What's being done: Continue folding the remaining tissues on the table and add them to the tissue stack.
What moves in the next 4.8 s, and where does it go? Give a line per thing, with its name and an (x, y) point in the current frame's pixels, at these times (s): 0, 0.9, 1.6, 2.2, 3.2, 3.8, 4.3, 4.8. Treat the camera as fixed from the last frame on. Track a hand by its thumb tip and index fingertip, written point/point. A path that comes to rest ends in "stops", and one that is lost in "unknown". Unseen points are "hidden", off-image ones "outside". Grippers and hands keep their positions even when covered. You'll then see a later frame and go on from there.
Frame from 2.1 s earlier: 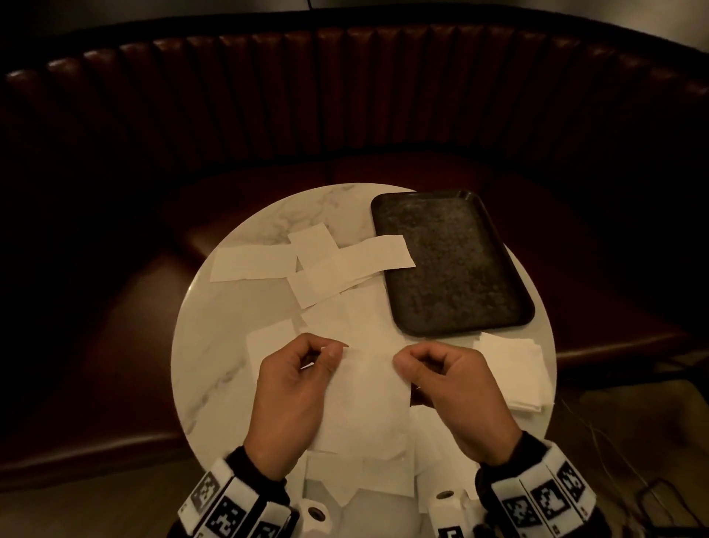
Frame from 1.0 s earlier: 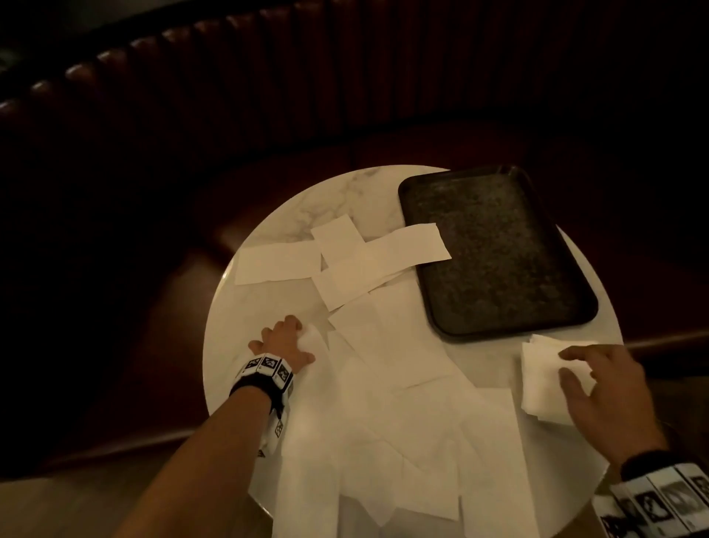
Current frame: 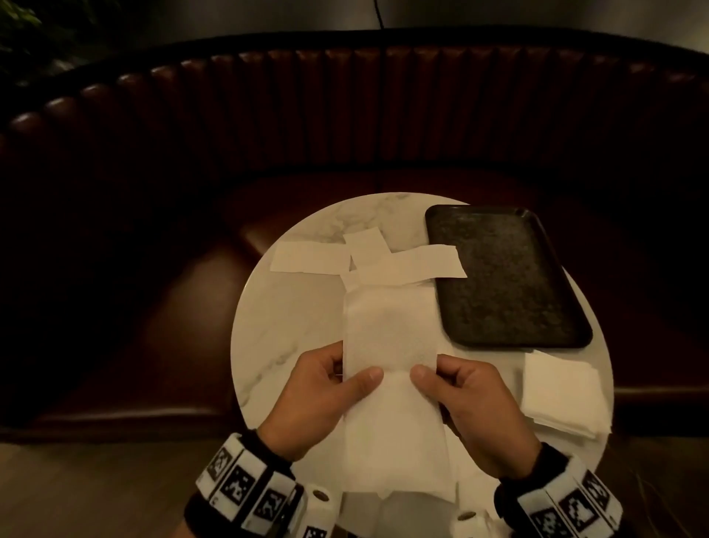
white paper tissue: (394, 386) (433, 419) (444, 421) (420, 409) (546, 384) (567, 384) stops
white paper tissue: (427, 263) (427, 263) (427, 263) (427, 263) (427, 263) (437, 260) (458, 245) (423, 350)
left hand: (379, 370)/(383, 351) (377, 365)/(395, 364) (424, 367)/(418, 371) (390, 350)/(394, 358) (382, 280)/(377, 285) (430, 263)/(420, 248) (439, 241)/(434, 244) (399, 343)/(374, 295)
right hand: (416, 370)/(402, 380) (458, 374)/(441, 379) (482, 377)/(450, 346) (451, 359)/(441, 357) (562, 377)/(570, 368) (571, 385)/(584, 373) (490, 318)/(505, 291) (434, 344)/(425, 326)

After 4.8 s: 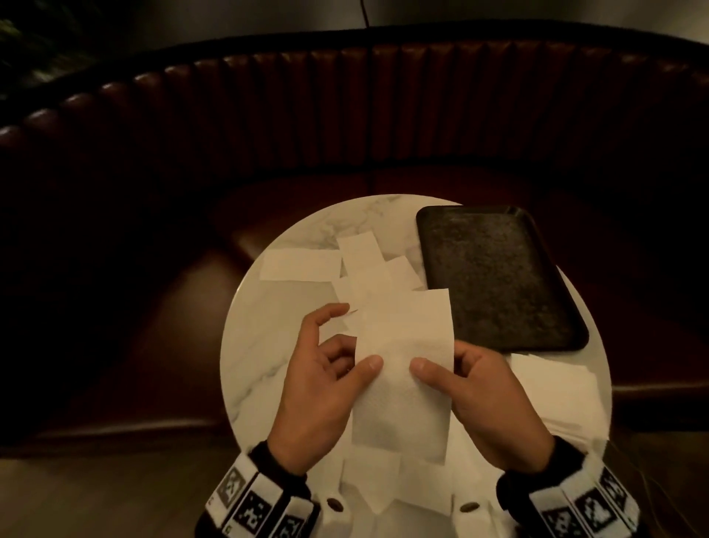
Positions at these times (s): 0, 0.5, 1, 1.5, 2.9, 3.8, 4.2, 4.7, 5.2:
white paper tissue: (403, 372) (400, 411) (415, 422) (415, 432) (544, 361) (561, 398) stops
white paper tissue: (360, 252) (360, 252) (360, 252) (360, 252) (373, 243) (383, 387) (389, 443) (397, 445) (385, 438)
left hand: (379, 363)/(352, 312) (377, 385)/(384, 367) (391, 383)/(396, 383) (385, 379)/(391, 376) (376, 262)/(362, 263) (359, 372)/(352, 345) (334, 400)/(341, 401) (372, 390)/(377, 401) (360, 374)/(365, 391)
right hand: (416, 363)/(406, 343) (409, 402)/(415, 365) (399, 404)/(404, 383) (462, 392)/(456, 393) (559, 350)/(568, 351) (407, 375)/(392, 357) (433, 400)/(410, 407) (456, 427)/(423, 385) (415, 390)/(407, 393)

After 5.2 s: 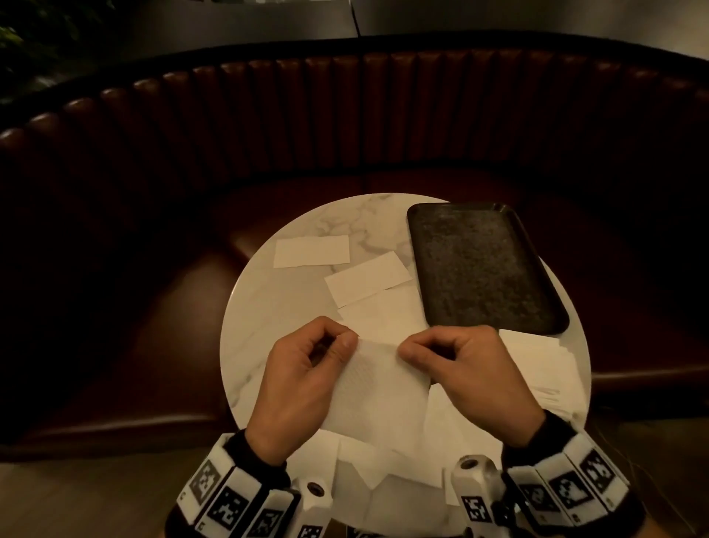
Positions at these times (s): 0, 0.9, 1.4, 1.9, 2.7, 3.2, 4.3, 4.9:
white paper tissue: (377, 394) (522, 362) (534, 363) (534, 363) (534, 363) (534, 363) (534, 363) hidden
white paper tissue: (311, 251) (311, 251) (320, 243) (353, 250) (378, 351) (380, 391) (447, 388) (526, 364)
left hand: (354, 334)/(358, 349) (364, 311)/(365, 318) (331, 255)/(311, 247) (346, 256)/(342, 261) (351, 349)/(355, 344) (312, 335)/(338, 334) (418, 334)/(417, 358) (365, 273)/(355, 261)
right hand: (403, 349)/(396, 352) (539, 347)/(541, 339) unknown

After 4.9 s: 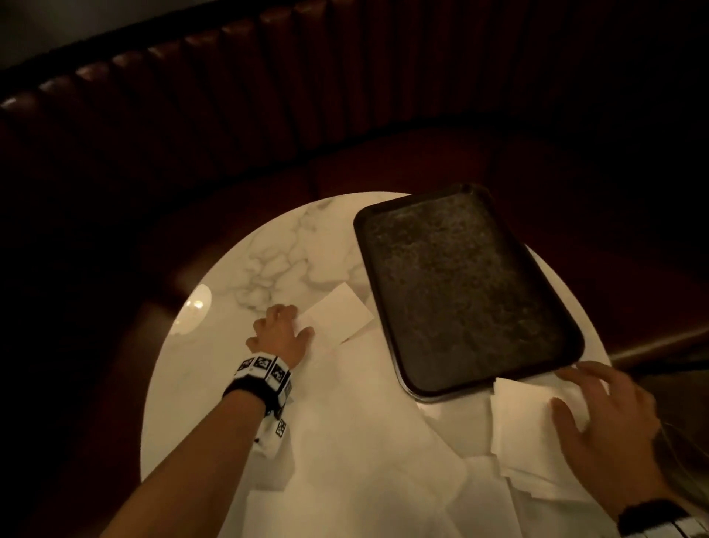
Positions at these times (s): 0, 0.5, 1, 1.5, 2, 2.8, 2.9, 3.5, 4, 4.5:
white paper tissue: (537, 433) (551, 436) (551, 436) (551, 436) (551, 436) (551, 436) (551, 436) hidden hidden hidden
white paper tissue: (327, 319) (322, 319) outside outside outside hidden hidden (509, 537) (534, 457) outside
left hand: (310, 328)/(296, 311) (315, 328)/(304, 327) (241, 528)/(251, 472) outside outside outside outside (296, 535)/(294, 525) outside outside
right hand: (554, 408)/(561, 383) (446, 444)/(433, 432) (287, 519)/(274, 491) outside outside outside outside (526, 442)/(529, 447) (554, 419)/(574, 401) (442, 531)/(431, 508)

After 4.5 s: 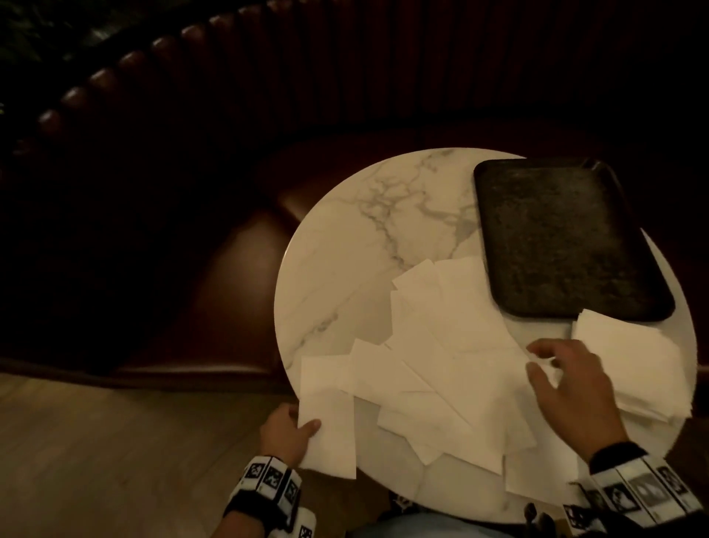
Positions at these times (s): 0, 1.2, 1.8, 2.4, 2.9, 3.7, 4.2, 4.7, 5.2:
white paper tissue: (328, 417) (464, 345) (473, 371) (478, 369) (491, 358) (455, 374) (457, 378) (446, 390) (606, 356)
left hand: (320, 422)/(303, 417) (437, 320)/(450, 302) (406, 316)/(445, 303) (416, 320)/(446, 298) (438, 312)/(461, 285) (432, 313)/(447, 323) (424, 301)/(451, 307) (433, 331)/(444, 342) (391, 341)/(389, 344)
right hand: (531, 372)/(527, 354) (495, 325)/(477, 310) (527, 330)/(507, 339) (518, 338)/(511, 357) (539, 329)/(519, 335) (543, 356)/(496, 317) (471, 328)/(465, 334) (496, 345)/(490, 357) (637, 334)/(633, 335)

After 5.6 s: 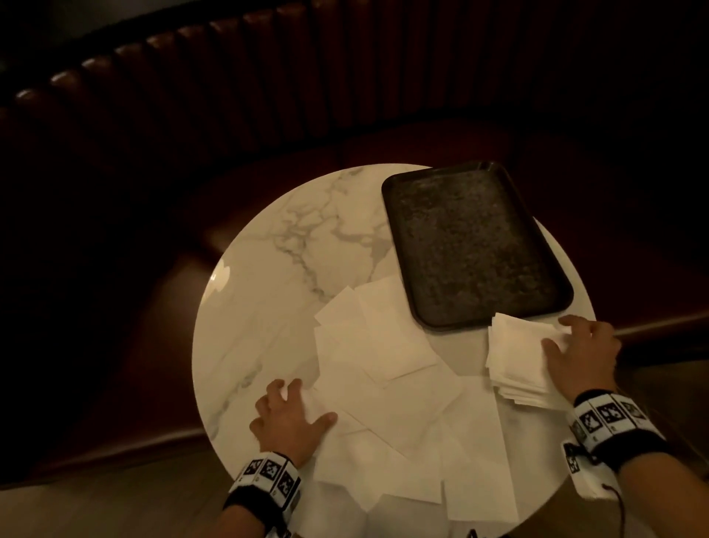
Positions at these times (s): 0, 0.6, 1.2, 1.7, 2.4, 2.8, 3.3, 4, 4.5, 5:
white paper tissue: (346, 322) (346, 322) (354, 315) (324, 361) (320, 394) (341, 413) (345, 426) (342, 433) (350, 423) (525, 358)
left hand: (335, 412)/(300, 381) (364, 335)/(318, 321) (352, 328)/(349, 329) (310, 344)/(319, 341) (297, 393)/(299, 381) (300, 393)/(305, 386) (278, 380)/(297, 375) (329, 383)/(330, 390) (314, 366)/(318, 394) (341, 340)/(321, 355)
right hand: (548, 347)/(564, 328) (483, 407)/(482, 384) (458, 400)/(450, 385) (341, 355)/(352, 325) (343, 392)/(325, 391) (360, 388)/(339, 385) (390, 382)/(367, 402) (326, 394)/(333, 392) (380, 379)/(371, 383) (545, 342)/(548, 343)

